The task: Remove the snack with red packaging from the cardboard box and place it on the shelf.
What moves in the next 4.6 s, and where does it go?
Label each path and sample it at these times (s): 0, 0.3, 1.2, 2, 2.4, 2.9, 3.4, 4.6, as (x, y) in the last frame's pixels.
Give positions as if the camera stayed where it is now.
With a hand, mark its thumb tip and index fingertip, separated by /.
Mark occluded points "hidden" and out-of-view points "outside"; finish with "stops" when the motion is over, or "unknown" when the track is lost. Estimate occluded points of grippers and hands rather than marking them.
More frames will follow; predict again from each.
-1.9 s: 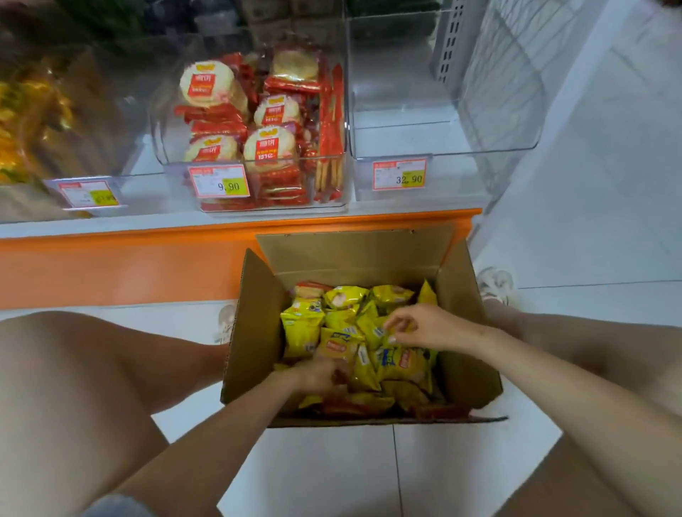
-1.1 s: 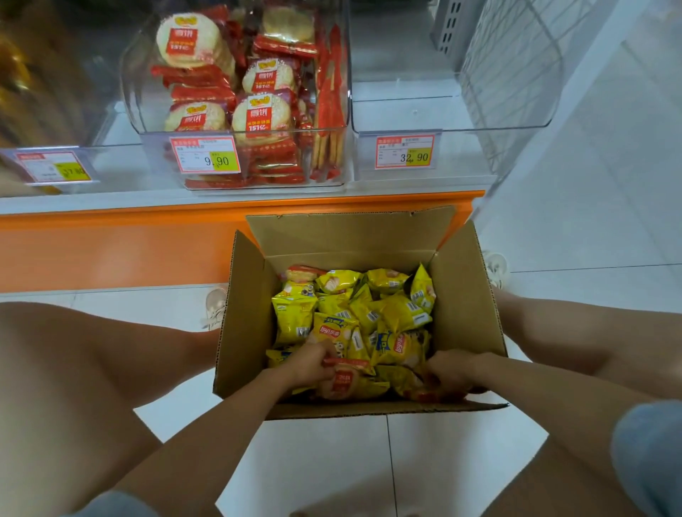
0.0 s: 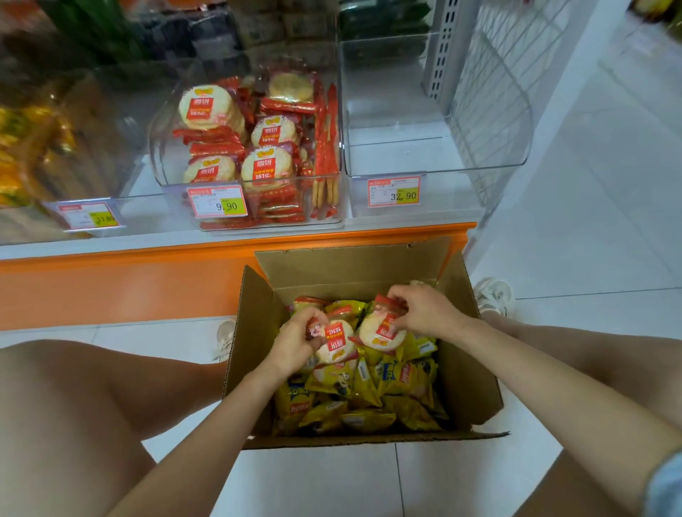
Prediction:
red rice cracker pack: (336, 340) (329, 321) hidden hidden hidden hidden hidden hidden
red rice cracker pack: (383, 327) (362, 315) (343, 231) (265, 111) stops
red rice cracker pack: (309, 303) (309, 303) (309, 303) (309, 303) (309, 303) (304, 307) (293, 289) (212, 138)
left hand: (324, 339)/(330, 321) (327, 307)/(318, 285) (266, 228)/(274, 221) (250, 204)/(258, 196) (266, 278)/(269, 272) (259, 289)/(262, 282) (283, 279)/(266, 275) (255, 225)/(261, 220)
right hand: (389, 328)/(386, 305) (366, 301)/(364, 289) (348, 216)/(351, 209) (264, 81)/(282, 60) (323, 304)/(316, 296) (321, 324)/(307, 307) (336, 329)/(303, 305) (218, 134)/(231, 111)

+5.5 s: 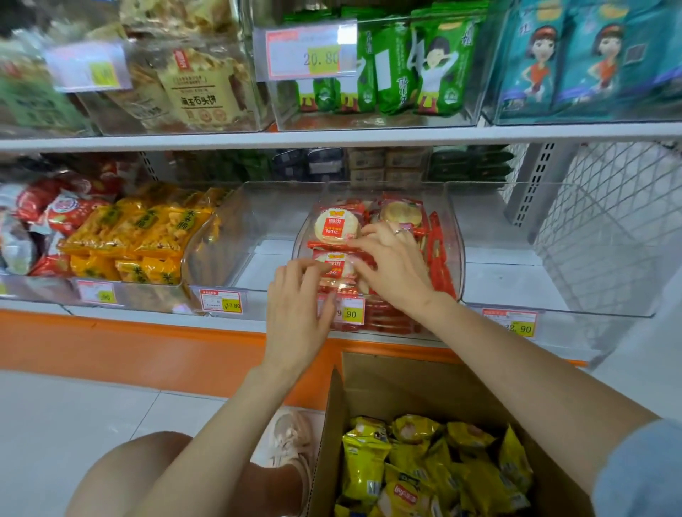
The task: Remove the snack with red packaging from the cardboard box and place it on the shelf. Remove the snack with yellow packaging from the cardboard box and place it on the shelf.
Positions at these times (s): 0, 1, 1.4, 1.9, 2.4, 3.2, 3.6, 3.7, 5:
yellow Lay's chip bag: (404, 497) (404, 497) (404, 497) (412, 503) (422, 504) (486, 471) (501, 465) (500, 466) (506, 480)
left hand: (332, 290)/(326, 271) (377, 298)/(387, 287) (414, 401)/(423, 387) (408, 498)/(391, 469) (410, 512)/(397, 472) (479, 472)/(477, 439) (404, 453)/(392, 438) (386, 469)/(374, 437) (425, 505)/(413, 486)
right hand: (353, 257)/(349, 239) (448, 312)/(427, 290) (471, 412)/(459, 395) (485, 434)/(475, 424) (482, 441)/(472, 429) (500, 436)/(495, 424) (509, 432)/(509, 434) (506, 431)/(506, 435) (506, 444)/(509, 450)

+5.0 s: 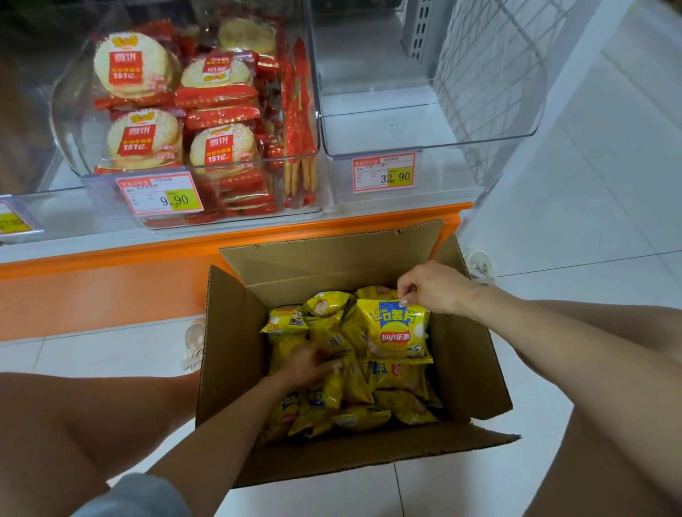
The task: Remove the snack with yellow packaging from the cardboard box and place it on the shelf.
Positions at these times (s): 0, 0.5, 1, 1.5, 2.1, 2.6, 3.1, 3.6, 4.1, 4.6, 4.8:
yellow Lay's chip bag: (394, 332) (392, 333) (399, 338) (400, 337) (396, 302) (476, 144) (439, 71) (420, 69) (416, 65) (408, 73) (409, 72)
yellow Lay's chip bag: (343, 382) (345, 396) (366, 398) (346, 395) (334, 328) (364, 154) (375, 80) (359, 62) (351, 68) (348, 82) (349, 82)
left hand: (338, 364)/(329, 352) (347, 373)/(339, 357) (358, 410)/(369, 362) (342, 407)/(361, 362) (344, 315)/(332, 311) (361, 61)/(360, 64) (370, 5)/(368, 14) outside outside outside (339, 6)/(338, 5)
right hand: (397, 299)/(401, 303) (393, 302)/(396, 304) (396, 307)/(398, 308) (399, 308)/(402, 309) (412, 271)/(413, 274) (559, 65)/(561, 73) (498, 10)/(485, 23) (450, 14)/(444, 11) (439, 25)/(428, 7) (430, 11)/(416, 11) (428, 18)/(420, 2)

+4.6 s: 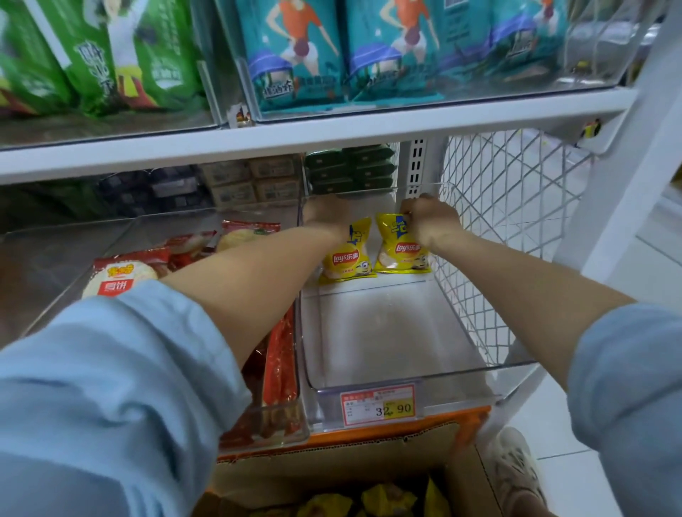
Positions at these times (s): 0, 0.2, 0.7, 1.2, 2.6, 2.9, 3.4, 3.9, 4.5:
yellow Lay's chip bag: (403, 244) (403, 243) (406, 228) stops
yellow Lay's chip bag: (346, 252) (348, 251) (350, 231) stops
yellow Lay's chip bag: (325, 506) (325, 506) (325, 506) (325, 506) outside outside outside outside outside
left hand: (331, 209)/(331, 201) (332, 214)/(332, 210) (365, 339)/(369, 309) outside/(336, 510) outside outside outside outside outside
right hand: (416, 211)/(403, 208) (415, 217)/(406, 204) (417, 334)/(403, 298) outside outside/(394, 511) outside outside outside outside

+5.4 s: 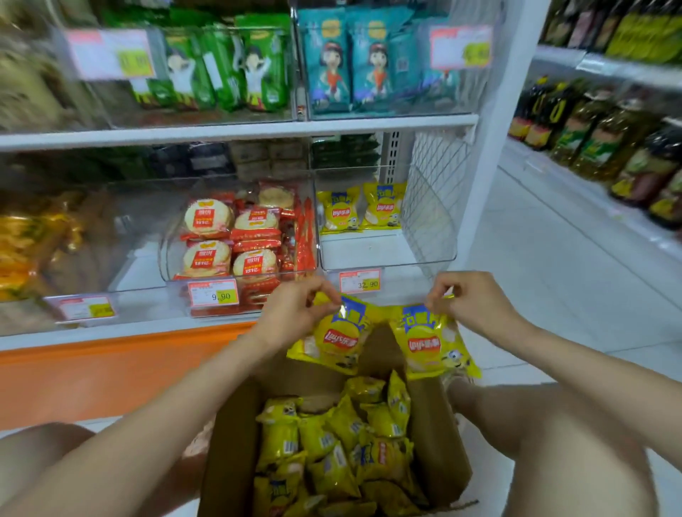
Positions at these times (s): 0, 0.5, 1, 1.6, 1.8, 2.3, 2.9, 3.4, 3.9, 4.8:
yellow Lay's chip bag: (339, 334) (356, 217) (350, 222) (346, 221) stops
yellow Lay's chip bag: (429, 340) (410, 210) (395, 221) (388, 220) stops
yellow Lay's chip bag: (334, 472) (334, 472) (334, 472) (334, 472) (334, 472) (334, 472) (334, 472) (334, 472) (338, 472) (357, 411)
left hand: (339, 308)/(339, 303) (341, 195)/(344, 191) (344, 192)/(344, 191) (338, 191)/(339, 190) (336, 189)/(338, 191) (339, 202)/(341, 191) (345, 273)/(348, 243) (323, 423)/(322, 404) (330, 456)/(340, 432) (332, 425)/(332, 423)
right hand: (428, 306)/(430, 308) (429, 191)/(423, 192) (406, 190)/(401, 188) (399, 201)/(395, 191) (399, 204)/(391, 189) (390, 219)/(382, 204) (383, 278)/(374, 252) (374, 382)/(366, 362) (387, 402)/(378, 387) (383, 382)/(385, 381)

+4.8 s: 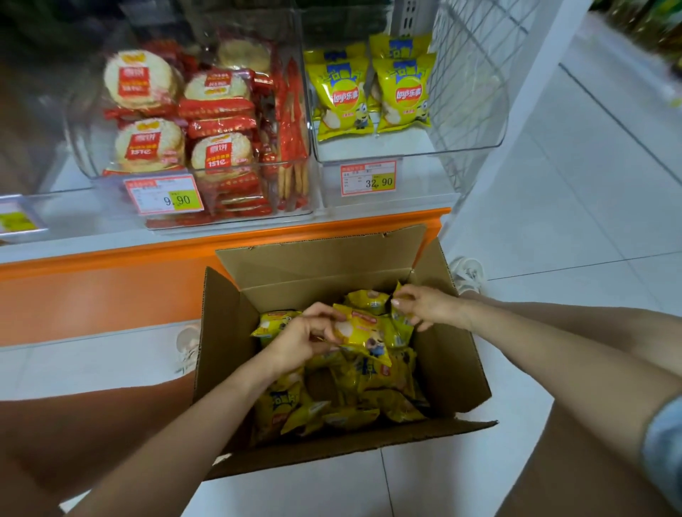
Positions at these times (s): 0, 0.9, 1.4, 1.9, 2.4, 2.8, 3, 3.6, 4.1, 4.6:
yellow Lay's chip bag: (362, 333) (409, 304) (413, 301) (411, 306) (406, 282) (467, 201) (505, 83) (424, 98) (409, 110) (426, 85)
yellow Lay's chip bag: (384, 372) (384, 372) (396, 359) (378, 356) (350, 326) (355, 242) (358, 119) (354, 102) (354, 114) (364, 80)
left hand: (334, 346)/(333, 346) (358, 356)/(355, 345) (385, 371)/(373, 349) (355, 363)/(359, 343) (329, 320)/(337, 293) (312, 229)/(336, 194) (309, 112)/(339, 60) (340, 74)/(366, 63) (335, 89)/(355, 76) (377, 151)/(388, 124)
right hand: (391, 300)/(392, 298) (404, 267)/(403, 271) (405, 272)/(406, 277) (403, 276)/(409, 281) (412, 242)/(413, 247) (487, 147)/(496, 152) (541, 27)/(562, 28) (450, 54)/(439, 59) (437, 86)/(428, 72) (425, 153)/(414, 127)

